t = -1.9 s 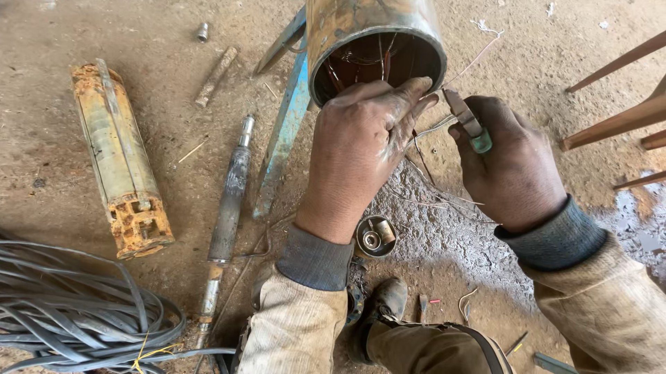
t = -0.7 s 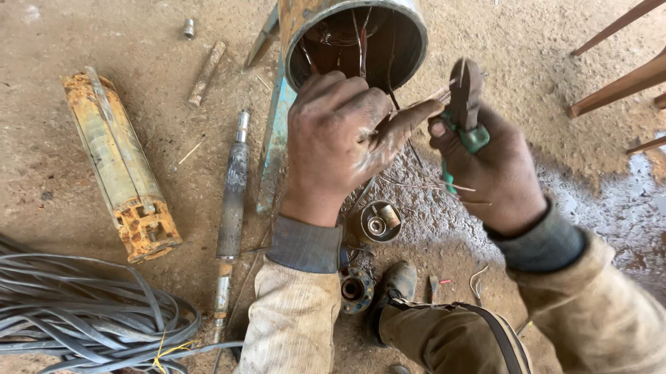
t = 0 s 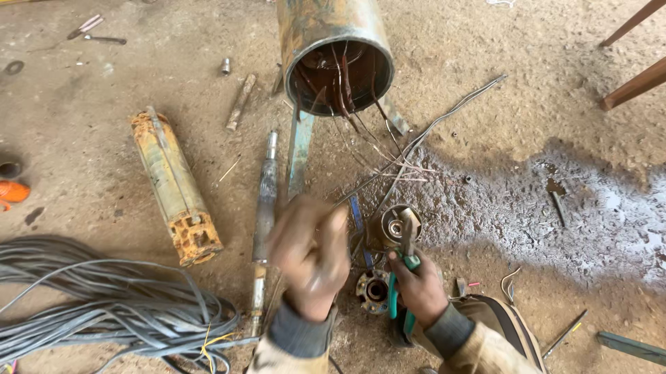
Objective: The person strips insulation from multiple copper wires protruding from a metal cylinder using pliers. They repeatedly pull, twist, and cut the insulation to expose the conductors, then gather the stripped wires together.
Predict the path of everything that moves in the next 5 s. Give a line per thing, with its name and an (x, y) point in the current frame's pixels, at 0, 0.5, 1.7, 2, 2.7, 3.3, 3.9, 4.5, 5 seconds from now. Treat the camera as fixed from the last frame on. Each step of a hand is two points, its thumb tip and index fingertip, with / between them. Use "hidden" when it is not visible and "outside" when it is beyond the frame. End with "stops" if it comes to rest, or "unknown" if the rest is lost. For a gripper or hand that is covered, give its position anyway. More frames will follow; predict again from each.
green-handled pliers: (404, 266) (414, 235) (406, 180) (412, 171) (403, 184) (399, 180) (442, 166) (397, 189) (461, 177)
bunch of copper wires: (373, 140) (381, 143) (394, 166) (387, 168) (380, 173) stops
left hand: (346, 205)/(348, 216) (375, 174)/(384, 159) (387, 160)/(383, 152) (391, 176)/(377, 150) (383, 182)/(365, 164) (382, 182)/(363, 165) (397, 171)/(361, 167) (379, 183)/(371, 163) (383, 187)/(345, 195)
right hand: (392, 256)/(391, 265) (402, 226)/(400, 209) (392, 177)/(396, 163) (405, 162)/(413, 148) (388, 184)/(391, 159) (388, 181)/(394, 163) (422, 159)/(426, 156) (388, 188)/(390, 168) (451, 160)/(449, 163)

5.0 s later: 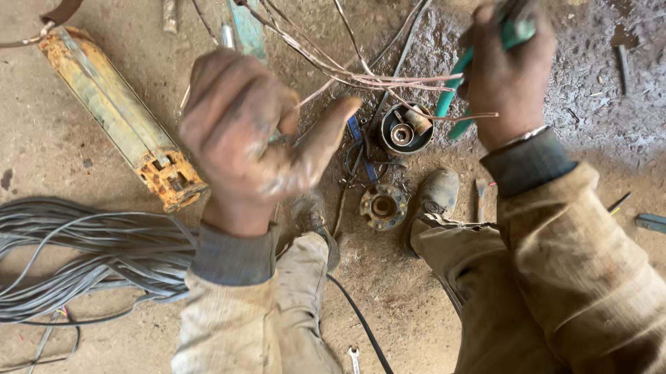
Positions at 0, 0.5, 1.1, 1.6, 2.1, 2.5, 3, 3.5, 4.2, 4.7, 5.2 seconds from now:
green-handled pliers: (497, 44) (419, 98) (415, 91) (414, 85) (411, 83) (397, 98) (387, 84) (392, 83) (420, 68) (512, 89) (458, 81)
bunch of copper wires: (338, 73) (340, 80) (357, 63) (356, 68) (353, 73) (343, 70) (336, 74) (325, 76) (329, 79) (330, 64) (267, 28)
left hand: (352, 96)/(288, 120) (341, 127)/(333, 101) (357, 73)/(365, 44) (384, 82)/(354, 36) (395, 78)/(342, 43) (370, 90)/(335, 24) (369, 95)/(332, 34) (320, 66)/(327, 44) (383, 71)/(328, 40) (330, 48)/(325, 64) (419, 199)/(366, 183)
right hand: (480, 12)/(477, 20) (401, 97)/(398, 68) (390, 82)/(390, 54) (395, 69)/(408, 40) (387, 94)/(379, 66) (388, 93)/(386, 49) (375, 67)/(396, 32) (360, 85)/(378, 58) (390, 79)/(386, 62) (516, 56)/(499, 77) (444, 60)/(439, 74)

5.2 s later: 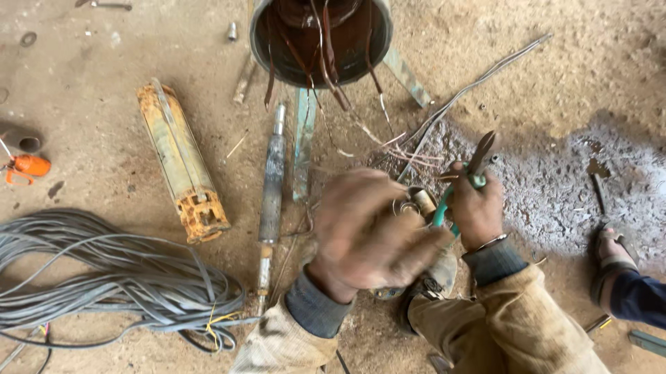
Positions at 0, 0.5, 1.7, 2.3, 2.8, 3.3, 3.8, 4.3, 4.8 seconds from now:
green-handled pliers: (466, 181) (450, 183) (461, 136) (463, 134) (456, 125) (489, 130) (453, 213) (449, 201) (474, 132)
bunch of copper wires: (366, 130) (366, 130) (422, 92) (427, 99) (392, 106) (398, 108) (377, 116) (380, 109) (406, 82)
left hand: (440, 242)/(404, 229) (343, 188)/(365, 167) (430, 88)/(424, 65) (442, 107)/(433, 77) (422, 122)/(405, 92) (447, 108)/(382, 117) (367, 154)/(353, 148) (382, 134)/(406, 107) (448, 93)/(451, 69)
right hand: (457, 164)/(452, 173) (436, 171)/(433, 177) (439, 116)/(450, 87) (449, 112)/(464, 90) (433, 128)/(432, 105) (473, 113)/(480, 108) (443, 191)/(431, 206) (431, 187)/(430, 191) (445, 112)/(451, 97)

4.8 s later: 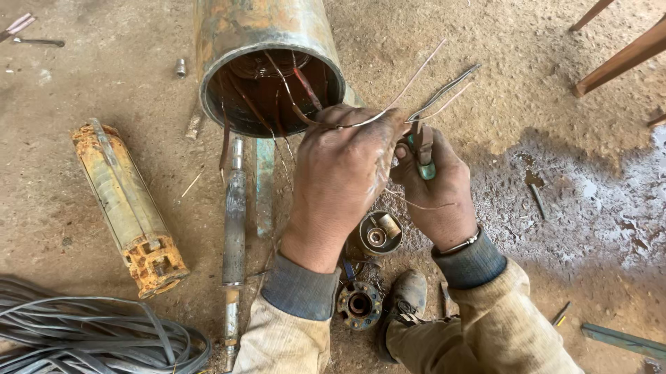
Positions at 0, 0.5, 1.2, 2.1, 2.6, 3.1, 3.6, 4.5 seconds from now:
green-handled pliers: (426, 166) (417, 164) (405, 165) (426, 155) (416, 182) (425, 255) (418, 233) (425, 186)
bunch of copper wires: (359, 125) (359, 129) (334, 159) (344, 149) (352, 135) (337, 148) (337, 148) (364, 144)
left hand: (398, 134)/(398, 113) (390, 152)/(384, 124) (380, 162)/(358, 146) (407, 150)/(370, 131) (411, 139)/(375, 123) (415, 167)/(389, 113) (345, 190)/(364, 164) (393, 159)/(399, 141)
right hand: (398, 149)/(401, 134) (402, 147)/(418, 139) (384, 167)/(388, 147) (400, 159)/(399, 150) (402, 170)/(396, 170) (422, 231)/(417, 240) (398, 220)/(399, 215) (408, 168)/(421, 164)

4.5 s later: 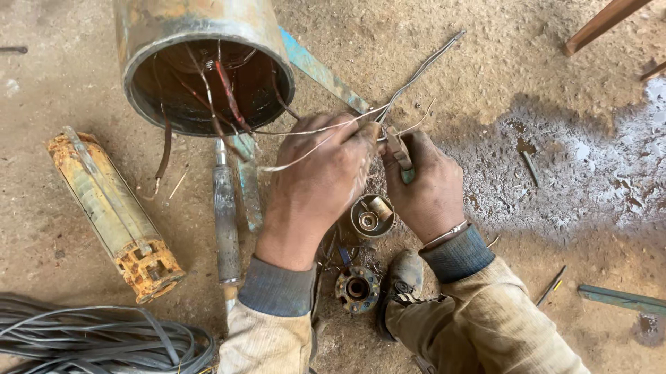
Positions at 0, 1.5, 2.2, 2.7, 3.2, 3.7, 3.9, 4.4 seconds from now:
green-handled pliers: (405, 168) (385, 164) (391, 188) (420, 174) (373, 200) (369, 204) (379, 198) (382, 188)
bunch of copper wires: (323, 135) (322, 136) (331, 145) (338, 138) (344, 148) (333, 153) (337, 151) (329, 142)
left hand: (366, 144)/(371, 125) (377, 157)/(339, 137) (366, 175)/(348, 163) (367, 166)/(331, 168) (357, 196)/(332, 187) (360, 199)/(347, 182) (369, 197)/(352, 179) (362, 184)/(351, 162)
right hand: (386, 152)/(399, 146) (364, 165)/(360, 162) (374, 188)/(377, 182) (423, 138)/(408, 163) (355, 200)/(356, 171) (353, 206)/(354, 177) (366, 197)/(370, 180) (365, 192)/(366, 182)

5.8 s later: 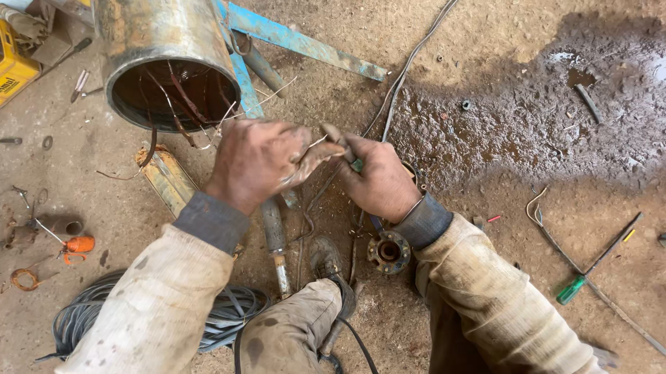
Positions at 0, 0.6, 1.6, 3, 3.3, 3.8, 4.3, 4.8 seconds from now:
green-handled pliers: (353, 160) (352, 166) (348, 170) hidden hidden hidden (327, 329) (327, 329)
bunch of copper wires: (255, 125) (253, 126) (258, 126) (232, 137) (232, 137) (232, 137) (232, 137) (237, 145)
left hand: (333, 157)/(304, 144) (339, 170)/(309, 141) (332, 168)/(305, 149) (411, 292)/(403, 290) (374, 266)/(369, 259) (349, 228)/(343, 231) (148, 148)/(179, 141) (216, 203)/(232, 188)
right hand: (341, 166)/(331, 145) (335, 171)/(332, 146) (339, 173)/(333, 147) (376, 209)/(383, 207) (349, 245)/(355, 241) (286, 253)/(288, 265) (270, 164)/(256, 188) (271, 156)/(257, 179)

